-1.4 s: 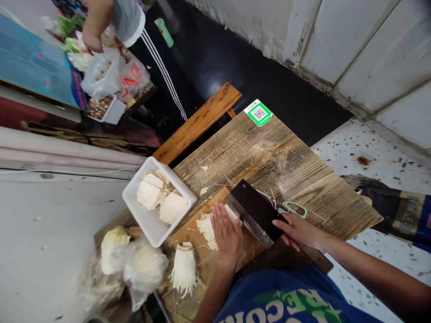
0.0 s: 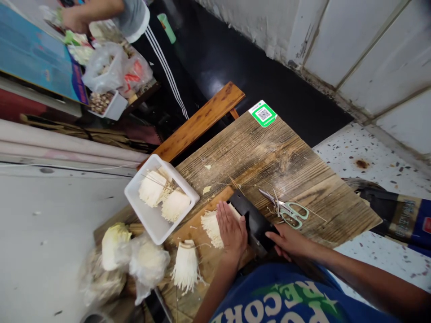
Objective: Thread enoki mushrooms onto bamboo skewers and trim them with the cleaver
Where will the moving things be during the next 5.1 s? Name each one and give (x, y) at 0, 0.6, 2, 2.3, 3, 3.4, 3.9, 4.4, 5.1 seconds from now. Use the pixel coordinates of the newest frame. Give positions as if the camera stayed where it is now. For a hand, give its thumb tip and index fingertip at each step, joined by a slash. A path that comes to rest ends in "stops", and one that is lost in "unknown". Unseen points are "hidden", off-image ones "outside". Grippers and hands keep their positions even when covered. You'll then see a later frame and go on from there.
black cleaver: (252, 220) (220, 234) (255, 208) (254, 207) (250, 209) (244, 210) (219, 215) (166, 270) (252, 202)
enoki mushroom slice: hidden (214, 233) (185, 268) (185, 268) (185, 268) (185, 268) (185, 268) hidden hidden
enoki mushroom slice: hidden hidden hidden hidden hidden hidden (221, 223) (176, 277) (186, 270)
left hand: (240, 217)/(225, 204) (221, 246)/(186, 233) (235, 215)/(219, 204) (235, 215)/(221, 203) unknown
right hand: (259, 230)/(266, 238) (242, 266)/(251, 278) (270, 217)/(279, 224) (270, 215)/(277, 220) (262, 220)/(269, 225) (253, 222)/(258, 227) (239, 242)/(245, 249) (193, 279)/(197, 291) (266, 211)/(275, 217)

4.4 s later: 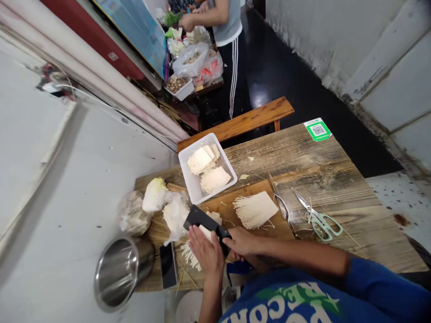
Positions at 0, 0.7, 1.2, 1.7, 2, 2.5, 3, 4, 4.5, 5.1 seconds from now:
black cleaver: (205, 223) (293, 197) (290, 201) (291, 203) (291, 203) (280, 196) (274, 192) (212, 220) (297, 196) (294, 203)
enoki mushroom slice: hidden hidden hidden hidden hidden hidden (263, 205) (205, 234) (209, 240) (209, 240)
left hand: (212, 233)/(194, 226) (250, 213)/(237, 200) (274, 205)/(265, 190) (273, 205)/(266, 189) (274, 205)/(266, 190) (273, 204)/(266, 189) (277, 206)/(268, 189) (212, 227)/(197, 223) (255, 210)/(239, 199) (280, 207)/(270, 192)
right hand: (225, 240)/(227, 250) (307, 208)/(313, 218) (306, 213)/(311, 222) (309, 216)/(314, 225) (309, 216)/(315, 225) (293, 212)/(298, 219) (285, 213)/(284, 219) (230, 232)/(231, 237) (312, 207)/(317, 216) (311, 216)/(315, 224)

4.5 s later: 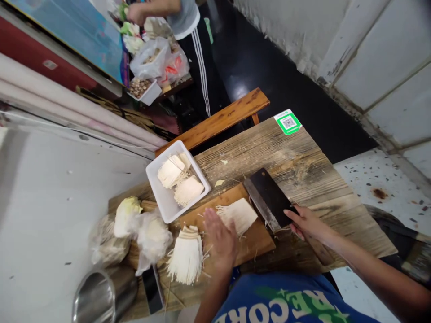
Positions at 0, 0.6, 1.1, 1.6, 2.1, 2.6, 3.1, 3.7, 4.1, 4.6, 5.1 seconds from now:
black cleaver: (269, 199) (268, 205) (261, 207) (247, 200) (222, 210) (233, 210) (242, 206) (243, 208) (244, 209) (243, 210) (258, 196)
enoki mushroom slice: hidden hidden hidden (246, 207) (215, 226) (229, 223) (239, 220) (234, 229) (229, 229) (161, 286) (185, 258)
left hand: (227, 222)/(209, 212) (255, 212)/(242, 199) (253, 211)/(241, 198) (251, 215)/(237, 200) (231, 233)/(208, 216) (240, 225)/(223, 210) (254, 223)/(243, 205) (243, 227)/(244, 222) (226, 227)/(227, 227) (156, 281)/(162, 278) (188, 241)/(186, 235)
right hand: (283, 210)/(290, 218) (284, 219)/(289, 226) (272, 219)/(276, 226) (261, 223)/(261, 231) (247, 243)/(248, 247) (250, 236)/(250, 238) (253, 228)/(256, 230) (255, 228)/(259, 230) (255, 228)/(259, 230) (254, 227)/(259, 229) (268, 216)/(275, 220)

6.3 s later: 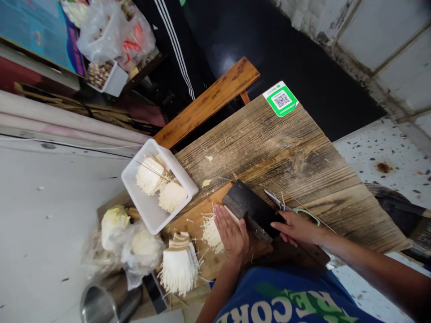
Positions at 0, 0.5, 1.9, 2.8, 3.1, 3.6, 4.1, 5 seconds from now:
black cleaver: (251, 210) (251, 210) (249, 214) (207, 223) (189, 234) (159, 266) (250, 200) (249, 206)
enoki mushroom slice: hidden hidden hidden (209, 228) (193, 243) (165, 276) (178, 271) (178, 271)
left hand: (239, 220)/(223, 208) (239, 220)/(223, 208) (240, 219)/(223, 208) (215, 240)/(196, 224) (200, 257)/(167, 247) (173, 269)/(149, 272) (197, 242)/(172, 242) (238, 217)/(221, 206)
right hand: (269, 225)/(277, 227) (269, 224)/(277, 227) (263, 230)/(270, 234) (233, 257)/(233, 248) (220, 272)/(222, 266) (186, 283)/(185, 284) (262, 218)/(272, 220) (267, 218)/(275, 224)

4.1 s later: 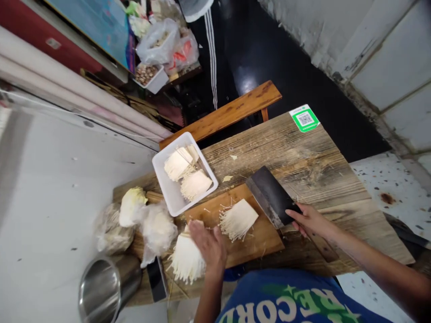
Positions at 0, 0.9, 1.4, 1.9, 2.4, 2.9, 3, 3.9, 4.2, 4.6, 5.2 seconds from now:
black cleaver: (272, 196) (268, 203) (269, 205) (257, 199) (256, 205) (239, 216) (239, 216) (259, 207) (259, 208) (257, 208) (256, 208)
enoki mushroom slice: hidden hidden hidden hidden (245, 213) (234, 218) (231, 218) (244, 220) (238, 224) (234, 224) (191, 270)
left hand: (218, 228)/(197, 222) (257, 212)/(243, 199) stops
right hand: (284, 212)/(290, 217) (285, 215)/(292, 222) (287, 218)/(293, 225) (274, 217)/(279, 222) (269, 222)/(270, 228) (263, 247)/(260, 240) (262, 244)/(260, 240) (271, 226)/(273, 228) stops

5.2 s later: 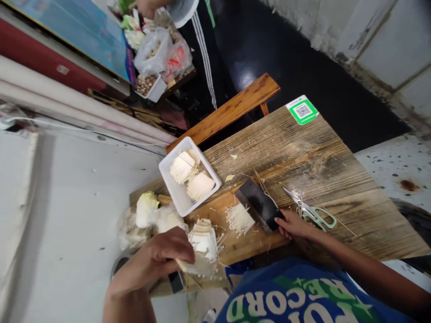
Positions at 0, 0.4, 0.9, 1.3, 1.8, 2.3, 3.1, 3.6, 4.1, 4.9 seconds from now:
black cleaver: (258, 205) (258, 205) (276, 191) (277, 201) (273, 205) (271, 204) (254, 200) (256, 201) stops
enoki mushroom slice: (197, 266) (199, 255) (201, 251) stops
enoki mushroom slice: hidden hidden hidden hidden hidden hidden (251, 211) (248, 214) (245, 222) (175, 278)
left hand: (187, 268)/(194, 268) (194, 258)/(194, 256) (233, 218)/(223, 202) (263, 212)/(249, 198) (264, 211)/(250, 198) (264, 211)/(251, 197) (259, 210)/(247, 197) (259, 218)/(253, 203) (253, 217)/(253, 214) (173, 274)/(178, 274)
right hand: (273, 221)/(277, 222) (272, 220)/(277, 221) (288, 210)/(295, 213) (290, 217)/(296, 221) (290, 219)/(296, 223) (286, 217)/(293, 222) (268, 220)/(268, 223) (269, 219)/(271, 223) stops

